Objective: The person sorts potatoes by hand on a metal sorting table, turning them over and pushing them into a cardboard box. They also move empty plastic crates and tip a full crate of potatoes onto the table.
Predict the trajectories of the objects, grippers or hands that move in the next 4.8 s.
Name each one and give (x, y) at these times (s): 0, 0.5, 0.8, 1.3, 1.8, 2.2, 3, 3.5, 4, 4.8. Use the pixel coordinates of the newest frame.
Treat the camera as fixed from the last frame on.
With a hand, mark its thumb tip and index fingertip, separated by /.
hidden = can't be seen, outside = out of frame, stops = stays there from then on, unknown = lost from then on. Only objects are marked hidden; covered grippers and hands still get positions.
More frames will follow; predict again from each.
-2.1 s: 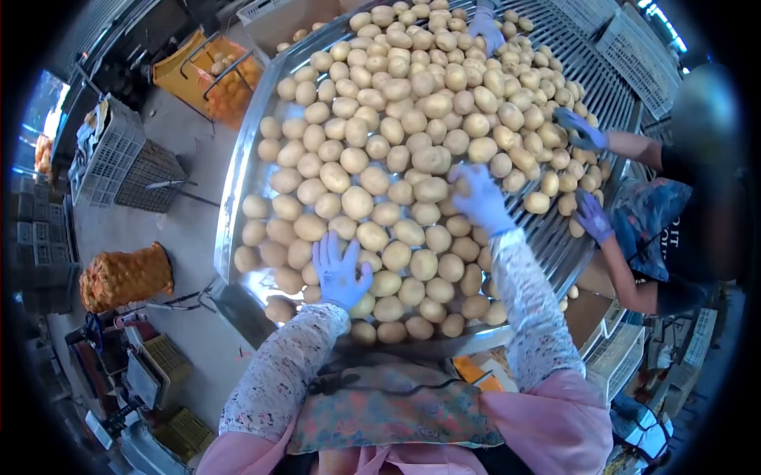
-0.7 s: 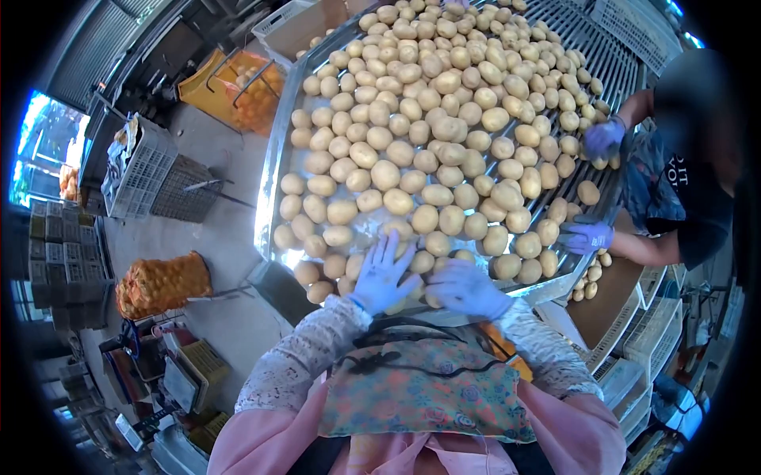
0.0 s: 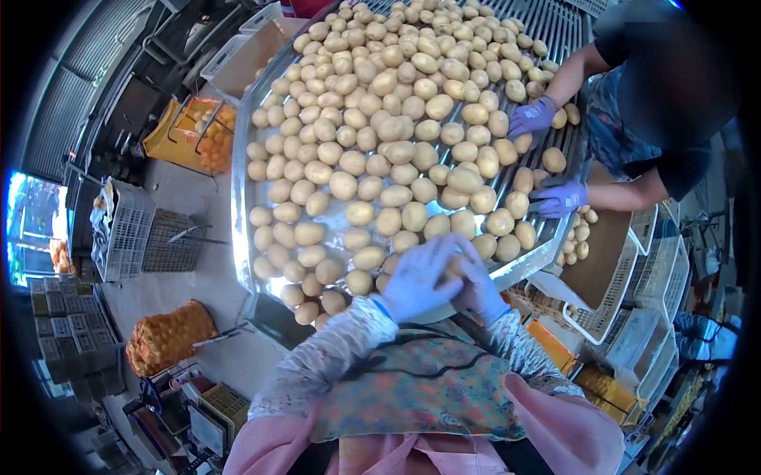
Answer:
yellow potato: hidden hidden hidden hidden hidden (450, 159) hidden hidden (560, 354) hidden
left hand: (453, 282)/(448, 243) (387, 247)/(362, 220) (355, 302)/(352, 273) (358, 277)/(340, 247) (352, 281)/(330, 253) (390, 292)/(382, 257) (368, 297)/(363, 265) (387, 295)/(384, 267) (409, 284)/(414, 250) (319, 264)/(295, 241)
right hand: (464, 256)/(451, 240) (515, 249)/(522, 219) (422, 287)/(418, 250) (444, 191)/(446, 168) (476, 224)/(479, 216) (444, 172)/(444, 151) (459, 291)/(462, 269) (582, 220)/(584, 204) (505, 387)/(501, 389) (386, 306)/(368, 290)

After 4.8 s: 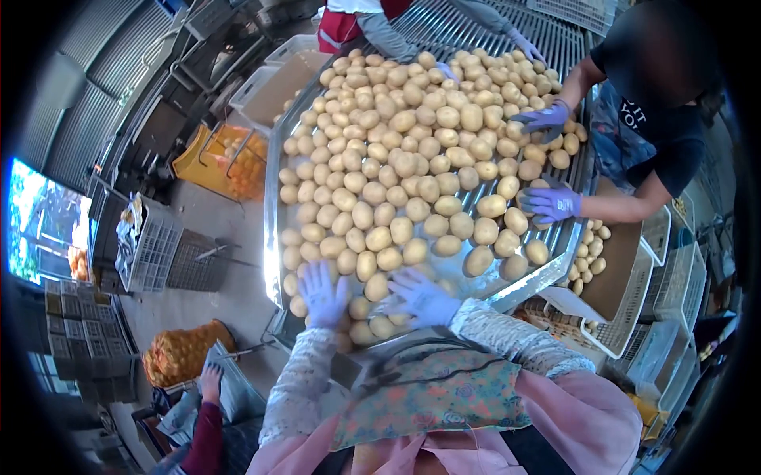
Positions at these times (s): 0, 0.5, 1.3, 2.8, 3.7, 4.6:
left hand: (345, 281)/(323, 260) (396, 251)/(370, 226) (408, 292)/(382, 266) (403, 301)/(395, 274) (341, 318)/(330, 291) (405, 313)/(407, 286)
right hand: (408, 321)/(391, 306) (485, 234)/(491, 207) (479, 181)/(482, 162) (410, 323)/(395, 308) (390, 314)/(379, 291) (430, 257)/(421, 230)

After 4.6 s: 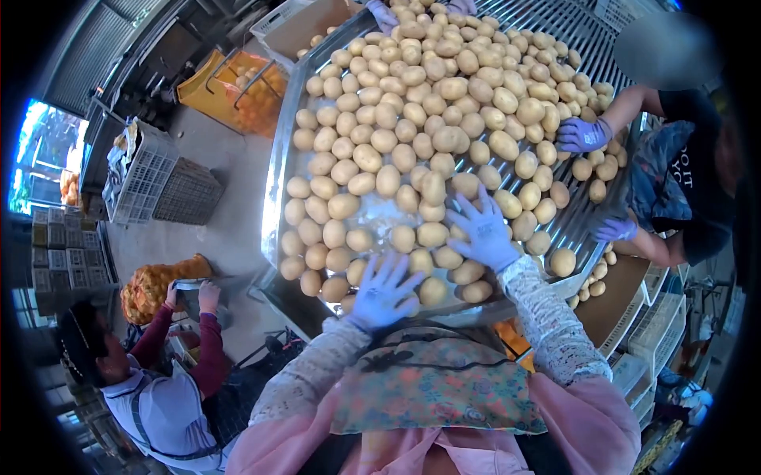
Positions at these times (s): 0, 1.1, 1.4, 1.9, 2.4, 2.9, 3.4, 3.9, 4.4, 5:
left hand: (413, 299)/(421, 272) (445, 253)/(424, 216) (385, 294)/(382, 263) (442, 276)/(430, 238) (330, 305)/(317, 275) (387, 248)/(371, 214) (388, 311)/(391, 281) (388, 276)/(368, 248) (437, 278)/(431, 243) (449, 265)/(438, 227)
right hand: (451, 245)/(448, 213) (467, 182)/(474, 156) (461, 203)/(468, 171) (592, 290)/(615, 277) (407, 312)/(394, 287) (514, 255)/(519, 230) (472, 287)/(472, 257) (407, 321)/(391, 304) (440, 215)/(442, 197) (565, 296)/(595, 291)

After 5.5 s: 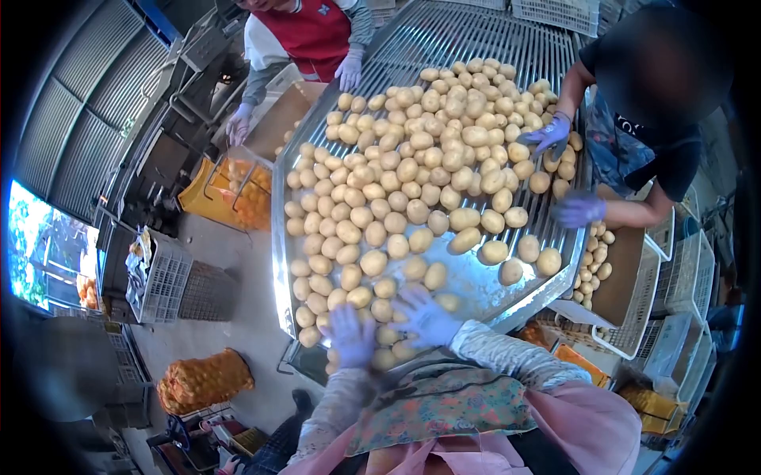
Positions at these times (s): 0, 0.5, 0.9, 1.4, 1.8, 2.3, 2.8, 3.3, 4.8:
yellow potato: hidden hidden hidden hidden hidden (469, 251) (499, 289) hidden hidden
left hand: (381, 326)/(358, 306) (422, 296)/(395, 272) (392, 337)/(382, 308) (429, 328)/(422, 298) (371, 322)/(348, 305) (402, 265)/(391, 243) (492, 307)/(496, 276) (385, 313)/(374, 291) (438, 332)/(440, 310)
right hand: (407, 341)/(396, 318) (441, 237)/(436, 223) (462, 277)/(466, 252) (514, 302)/(518, 271) (426, 334)/(413, 304) (463, 258)/(469, 229) (509, 285)/(500, 267) (597, 279)/(614, 266) (595, 150)/(603, 132)

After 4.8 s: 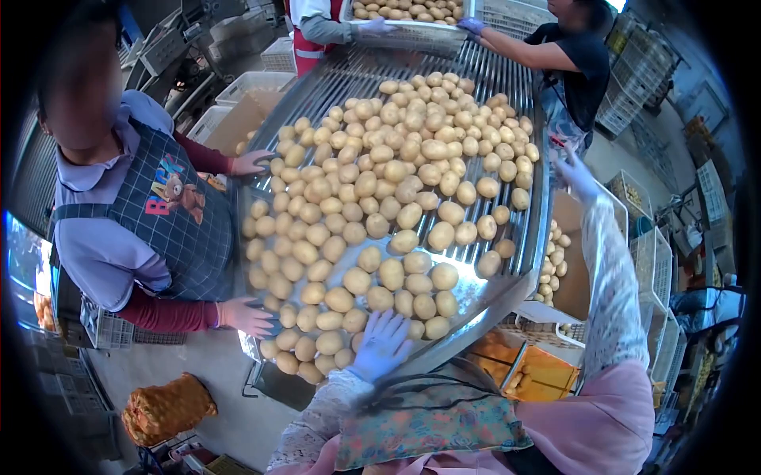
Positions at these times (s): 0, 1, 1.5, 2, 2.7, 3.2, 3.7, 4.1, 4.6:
left hand: (409, 345)/(409, 322) (346, 367)/(334, 340) (365, 350)/(346, 321) (365, 336)/(339, 311) (331, 347)/(317, 314) (443, 339)/(443, 307) (407, 319)/(387, 291) (346, 341)/(320, 324) (382, 310)/(355, 291)
right hand: (555, 160)/(562, 143) (402, 351)/(384, 324) (401, 352)/(394, 324) (411, 345)/(393, 318) (406, 352)/(392, 330) (452, 333)/(445, 317) (485, 321)/(486, 292) (390, 365)/(373, 343) (462, 261)/(468, 234)

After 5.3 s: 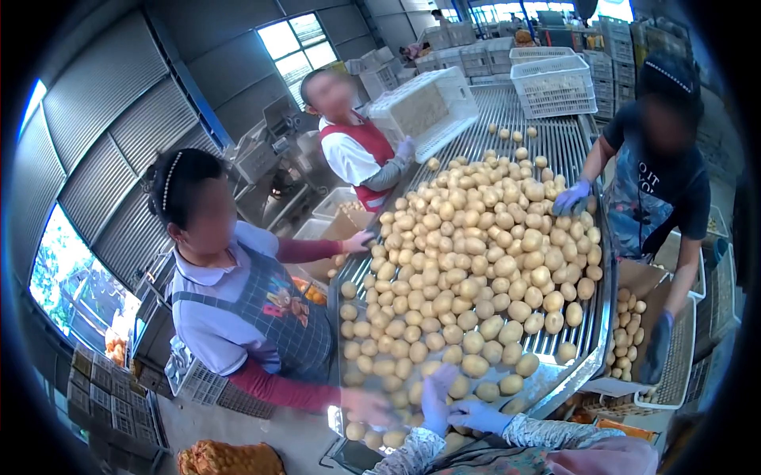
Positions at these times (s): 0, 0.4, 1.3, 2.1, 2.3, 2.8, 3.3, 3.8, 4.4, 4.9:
left hand: (437, 379)/(450, 365) (548, 353)/(548, 337) (449, 446)/(441, 423) (461, 419)/(454, 394) (466, 406)/(448, 384) (463, 403)/(434, 385) (463, 419)/(461, 399) (545, 401)/(556, 384) (467, 428)/(473, 409) (468, 431)/(473, 411)
right hand: (446, 418)/(445, 416) (506, 383)/(503, 383) (495, 427)/(487, 413) (532, 329)/(524, 326) (529, 356)/(523, 340) (591, 407)/(594, 391) (496, 418)/(491, 400) (558, 393)/(558, 376) (531, 396)/(532, 380) (531, 398)/(531, 381)

